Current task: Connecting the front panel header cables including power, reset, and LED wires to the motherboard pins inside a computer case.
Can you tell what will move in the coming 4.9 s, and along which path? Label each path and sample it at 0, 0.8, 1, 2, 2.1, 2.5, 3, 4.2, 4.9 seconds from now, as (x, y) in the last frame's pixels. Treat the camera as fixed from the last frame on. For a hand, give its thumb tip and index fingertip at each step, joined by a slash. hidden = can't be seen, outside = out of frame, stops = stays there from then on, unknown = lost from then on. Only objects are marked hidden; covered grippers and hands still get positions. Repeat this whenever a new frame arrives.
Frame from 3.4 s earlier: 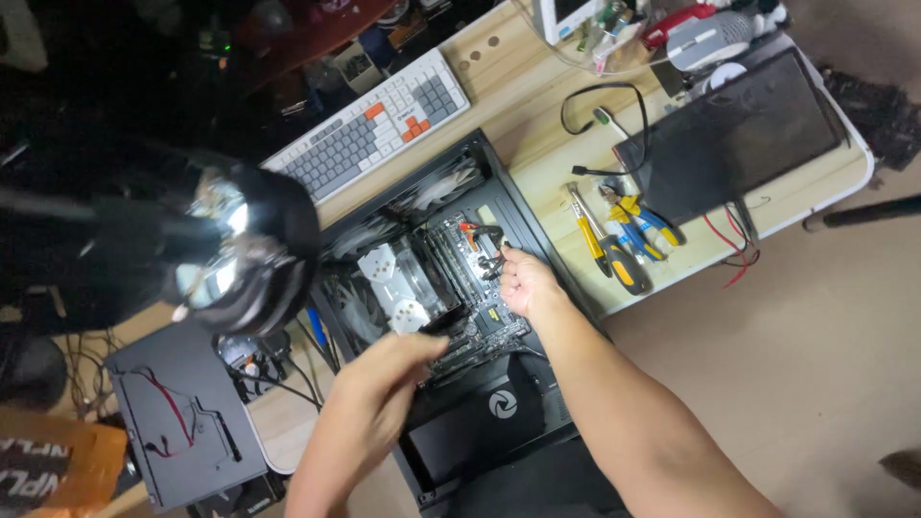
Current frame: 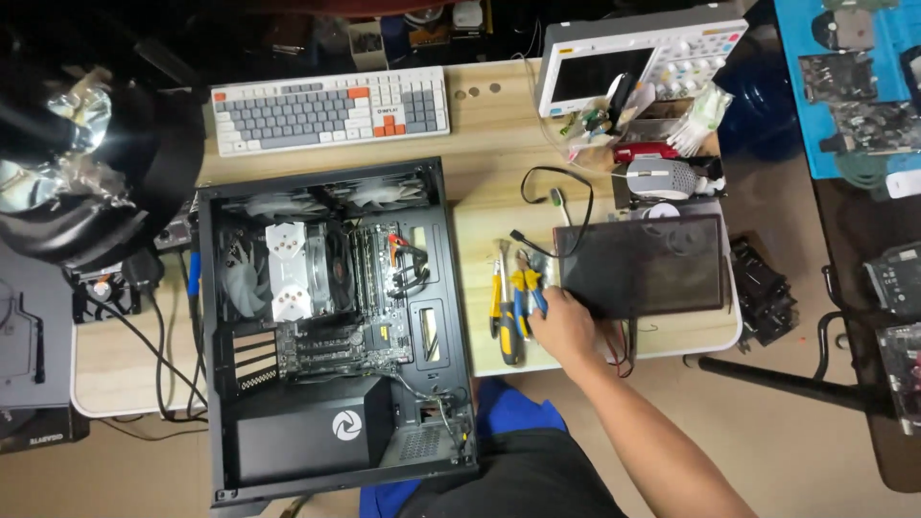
clear plastic bag of zip ties: (543, 279) (538, 290) (549, 291) (589, 321) (592, 322) (596, 345) (589, 349) (535, 299) (530, 289)
black zip tie: hidden hidden hidden hidden hidden hidden hidden (587, 336) (622, 325)
right hand: (538, 309)/(545, 304) (551, 332)/(555, 333) (575, 327)/(578, 323) (669, 381)/(671, 369) (667, 394)/(668, 386) (651, 409)/(646, 395) (623, 407)/(623, 389) (621, 352)/(612, 352) (666, 364)/(659, 357)

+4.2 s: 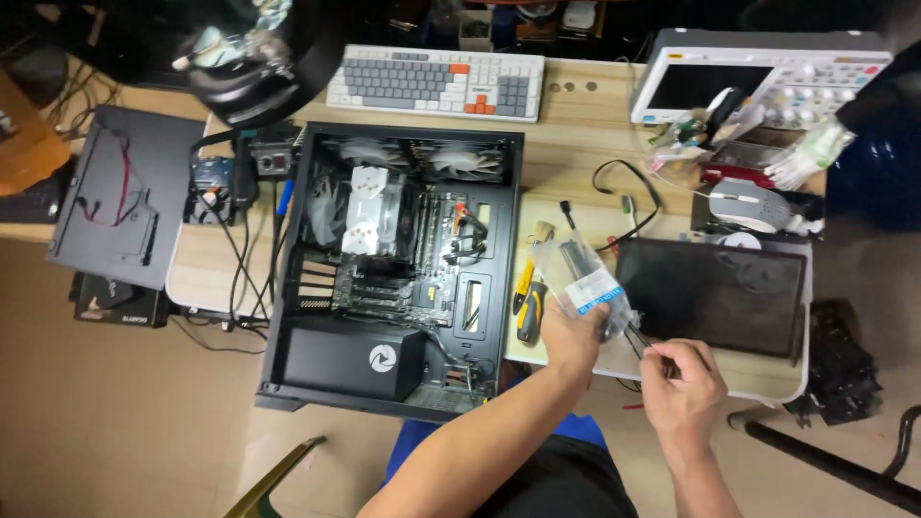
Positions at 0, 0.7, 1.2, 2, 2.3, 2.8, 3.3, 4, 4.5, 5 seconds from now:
clear plastic bag of zip ties: (583, 283) (580, 277) (573, 273) stops
black zip tie: (627, 331) (668, 334) (661, 321) (611, 334) (628, 348) (613, 345) (465, 289) (464, 256) (473, 252) (473, 253)
black cable bundle with red and orange wires: (469, 233) (469, 233) (469, 233) (469, 233) (469, 233) (469, 233) (469, 233) hidden hidden (465, 252)
left hand: (605, 305)/(586, 296) (593, 289)/(574, 285) (595, 309)/(558, 286) (592, 296)/(590, 306) (599, 296)/(594, 290) (615, 302)/(609, 328) (466, 289)/(466, 295) (482, 224)/(483, 226) (463, 253)/(465, 242) (453, 264)/(475, 253)
right hand: (661, 355)/(651, 352) (707, 383)/(701, 374) (678, 356)/(680, 353) (665, 372)/(668, 371) (675, 388)/(670, 386) (620, 388)/(621, 371) (466, 286)/(469, 286) (469, 264)/(462, 267) (477, 249)/(470, 258) (483, 251)/(474, 257)

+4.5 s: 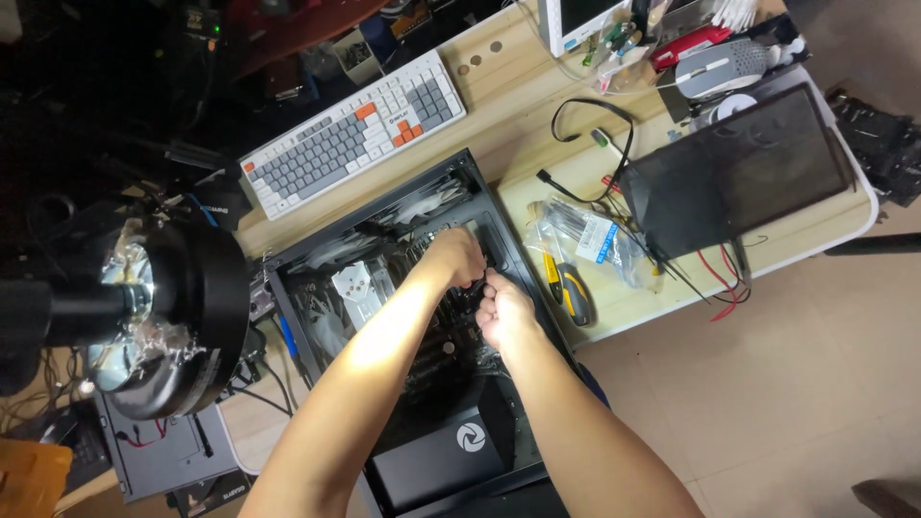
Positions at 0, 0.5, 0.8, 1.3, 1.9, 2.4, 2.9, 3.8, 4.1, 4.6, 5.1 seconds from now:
black zip tie: (485, 273) (486, 276) (484, 276) (486, 280) (481, 277) (490, 275) (485, 282) (496, 282) (495, 279) (487, 301) (486, 279)
black cable bundle with red and orange wires: hidden (478, 277) (476, 276) (479, 272) (476, 277) (476, 281) (475, 285) (478, 253) stops
left hand: (476, 280)/(471, 267) (474, 297)/(487, 273) (475, 293)/(487, 270) (477, 294)/(487, 275) (474, 272)/(479, 271) (476, 267)/(481, 263) (473, 286)/(485, 282) (482, 273)/(478, 266) (483, 277)/(487, 268) (478, 280)/(484, 269) (474, 282)/(484, 277)
right hand: (487, 269)/(487, 283) (494, 267)/(489, 280) (492, 268)/(487, 283) (492, 269)/(491, 279) (490, 268)/(493, 275) (494, 266)/(499, 273) (492, 272)/(495, 277) (509, 281)/(507, 282) (505, 277)/(504, 279) (494, 300)/(489, 300) (488, 275)/(478, 283)

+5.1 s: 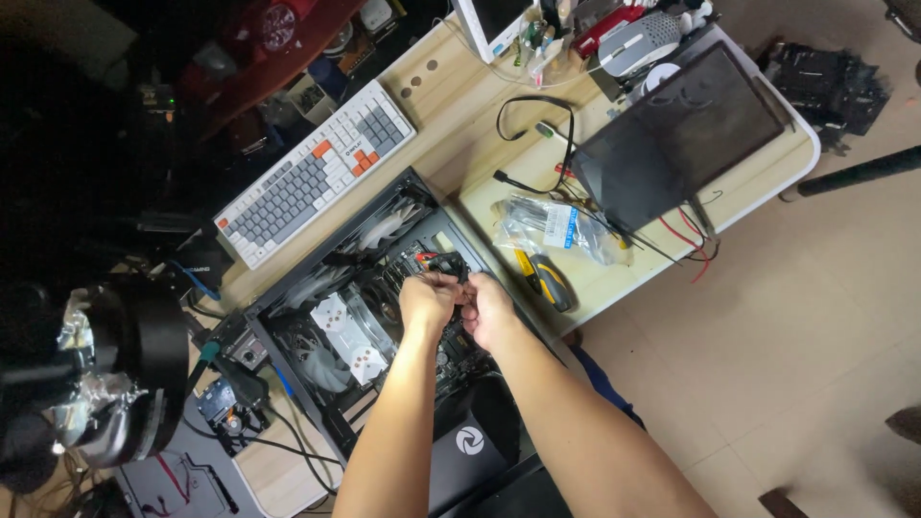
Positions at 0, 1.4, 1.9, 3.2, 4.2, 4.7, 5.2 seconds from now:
right hand: (466, 282)/(457, 291) (459, 276)/(458, 285) (461, 273)/(462, 282) (479, 282)/(473, 272) (464, 282)/(473, 289) (465, 278)/(471, 282) (468, 277)/(472, 279)

